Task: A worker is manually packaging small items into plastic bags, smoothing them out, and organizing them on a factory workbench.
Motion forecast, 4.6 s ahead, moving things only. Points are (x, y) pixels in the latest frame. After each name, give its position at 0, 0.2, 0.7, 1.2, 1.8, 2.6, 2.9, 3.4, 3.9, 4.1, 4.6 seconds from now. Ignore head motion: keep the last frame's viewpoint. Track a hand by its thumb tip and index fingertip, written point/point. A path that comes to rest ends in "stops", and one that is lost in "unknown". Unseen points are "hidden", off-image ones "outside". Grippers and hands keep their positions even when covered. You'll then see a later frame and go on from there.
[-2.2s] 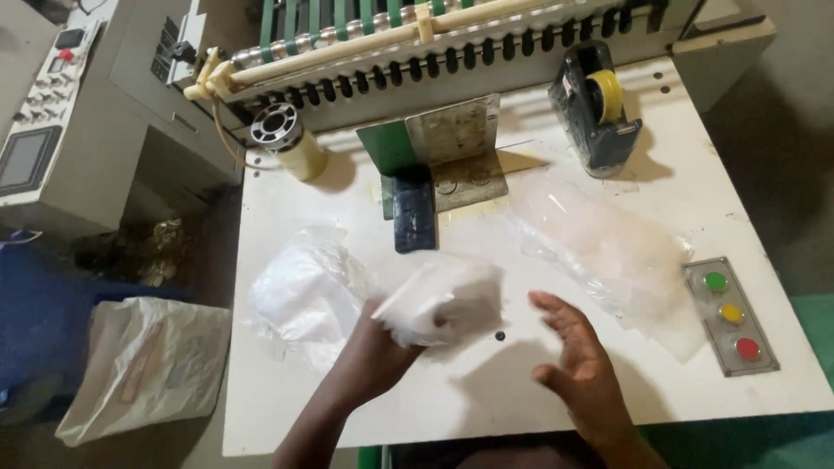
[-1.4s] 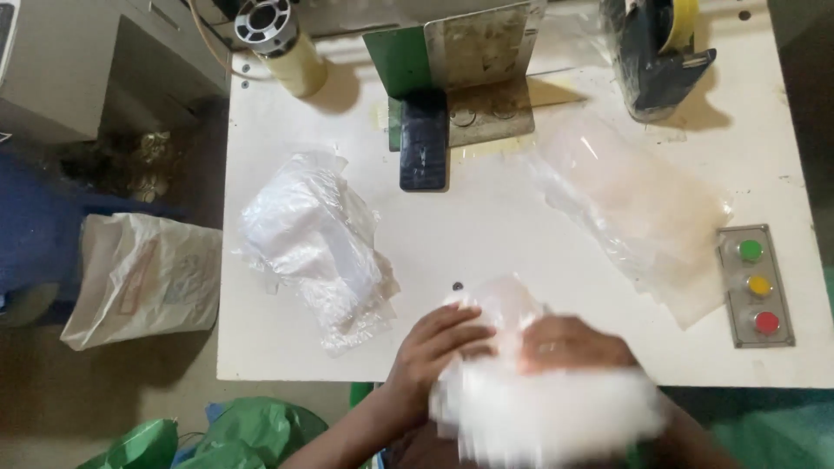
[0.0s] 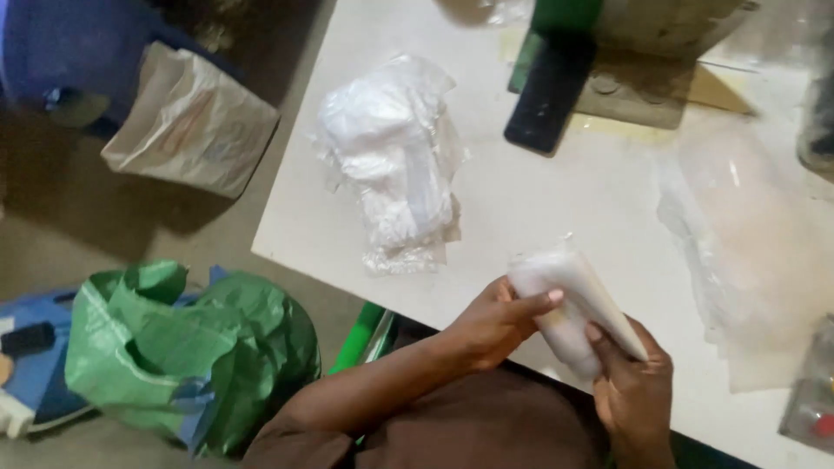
stack of translucent plastic bags: (577, 310) (576, 311) (588, 245) (490, 237) (639, 293) (584, 240) (583, 298) (549, 291) (564, 274) (558, 298) (532, 353)
small clear packaging bag: hidden hidden (403, 213) (424, 211) (564, 280) (584, 240) (583, 298) (549, 291) (564, 274) (559, 292) (532, 353)
left hand: (558, 296)/(563, 261) (547, 290)/(558, 249) (395, 192)/(396, 195) (400, 199)/(408, 193) (529, 283)/(544, 279) (602, 344)/(632, 349) (575, 306)/(586, 256) (556, 291)/(567, 238) (531, 279)/(544, 238) (541, 297)/(545, 242) (538, 330)/(531, 315)
right hand: (603, 324)/(611, 310) (575, 344)/(590, 295) (584, 258)/(593, 255) (487, 267)/(502, 234) (630, 323)/(619, 301) (623, 290)/(610, 300) (595, 291)/(581, 273) (594, 287)/(603, 246) (558, 290)/(595, 242) (570, 298)/(582, 266) (546, 324)/(542, 317)

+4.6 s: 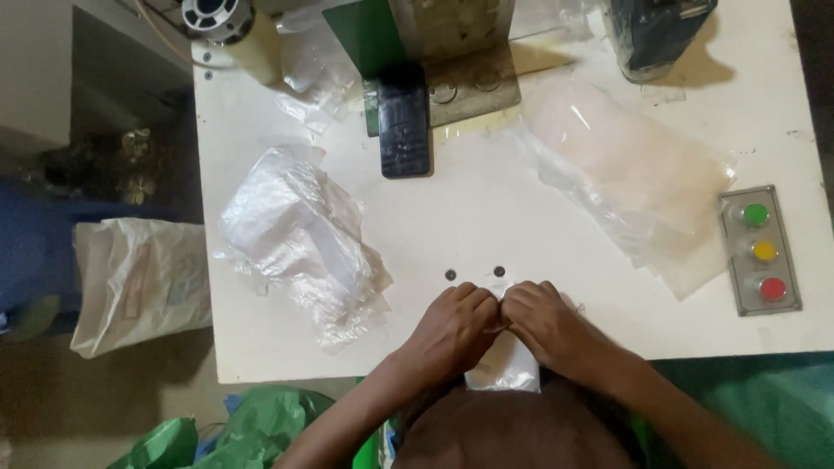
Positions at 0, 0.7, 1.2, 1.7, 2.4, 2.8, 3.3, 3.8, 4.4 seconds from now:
stack of translucent plastic bags: (503, 358) (484, 263) (511, 283) (544, 262) (568, 305) stops
stack of translucent plastic bags: (628, 180) (628, 180) (628, 180) (628, 180) (628, 180) (616, 174) (595, 391) (500, 367) (485, 364)
small clear packaging bag: (503, 358) (484, 263) (511, 283) (544, 262) (568, 305) stops
left hand: (499, 334)/(487, 324) (450, 276)/(480, 242) (477, 298)/(510, 282) (552, 285)/(562, 283) (551, 261)/(511, 200) (665, 151)/(579, 167) (522, 365)/(541, 346) (469, 391)/(471, 382) (469, 346)/(463, 336)
right hand: (502, 326)/(498, 321) (560, 184)/(557, 133) outside (592, 239)/(593, 215) (621, 198)/(651, 174) (621, 121)/(639, 111) (582, 371)/(560, 339) (551, 367)/(549, 304) (521, 357)/(490, 336)

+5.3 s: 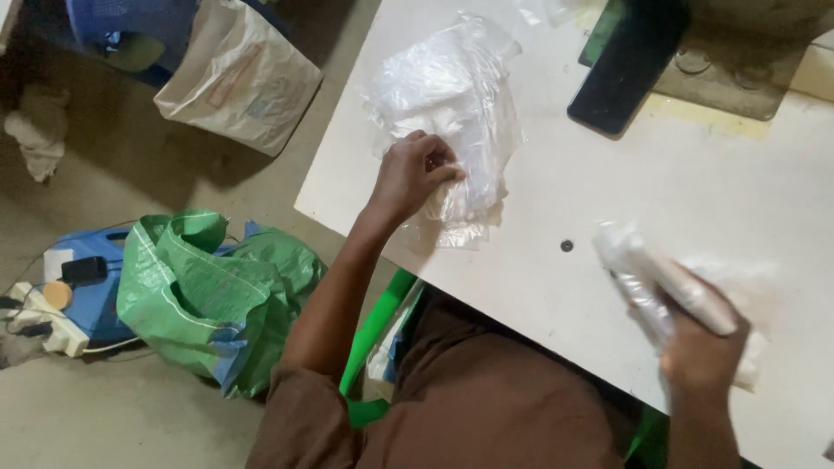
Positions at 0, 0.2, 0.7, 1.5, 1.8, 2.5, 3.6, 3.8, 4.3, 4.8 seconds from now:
stack of translucent plastic bags: (662, 284) (698, 238) (579, 210) (684, 310) (726, 266) (658, 288) (624, 294) (614, 297) (606, 344) (641, 314)
small clear packaging bag: hidden (457, 171) (490, 178) (668, 261) (712, 253) (654, 287) (624, 289) (615, 292) (602, 344) (638, 313)
left hand: (459, 166)/(449, 159) (448, 145)/(450, 157) (467, 157)/(473, 161) (657, 280)/(680, 236) (705, 330)/(722, 300) (640, 292)/(666, 239) (592, 285)/(596, 227) (597, 293)/(614, 256) (602, 321)/(602, 303) (643, 284)/(657, 269)
right hand: (660, 302)/(670, 270) (681, 235)/(703, 237) (562, 225)/(584, 202) (708, 319)/(706, 299) (687, 295)/(736, 255) (641, 277)/(626, 268) (624, 300)/(643, 268) (623, 301)/(637, 269) (613, 321)/(606, 320) (645, 296)/(644, 292)

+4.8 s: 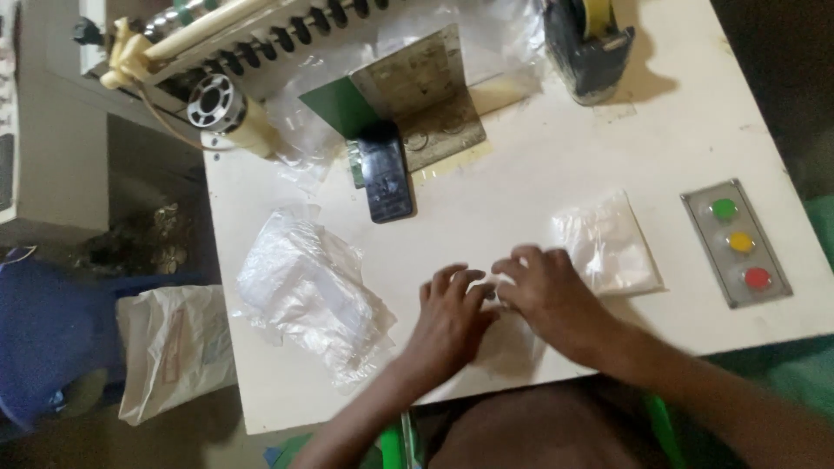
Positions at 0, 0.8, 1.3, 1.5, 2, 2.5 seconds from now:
stack of translucent plastic bags: (606, 245) (606, 245) (606, 245) (606, 245) (507, 203) (470, 188)
stack of translucent plastic bags: (502, 332) (495, 258) (528, 252) (586, 282) (507, 187) (468, 169)
small clear packaging bag: (606, 245) (606, 245) (606, 245) (606, 245) (507, 203) (470, 188)
small clear packaging bag: (502, 332) (495, 258) (528, 252) (586, 282) (507, 187) (468, 169)
left hand: (492, 307)/(490, 290) (490, 294)/(507, 272) (540, 280)/(548, 271) (552, 291)/(566, 283) (487, 204)/(437, 178) (504, 246)/(504, 224)
right hand: (509, 309)/(507, 306) (623, 47)/(624, 58) (555, 284)/(560, 277) (563, 281)/(602, 261) (506, 216)/(543, 174) (709, 300)/(756, 266)

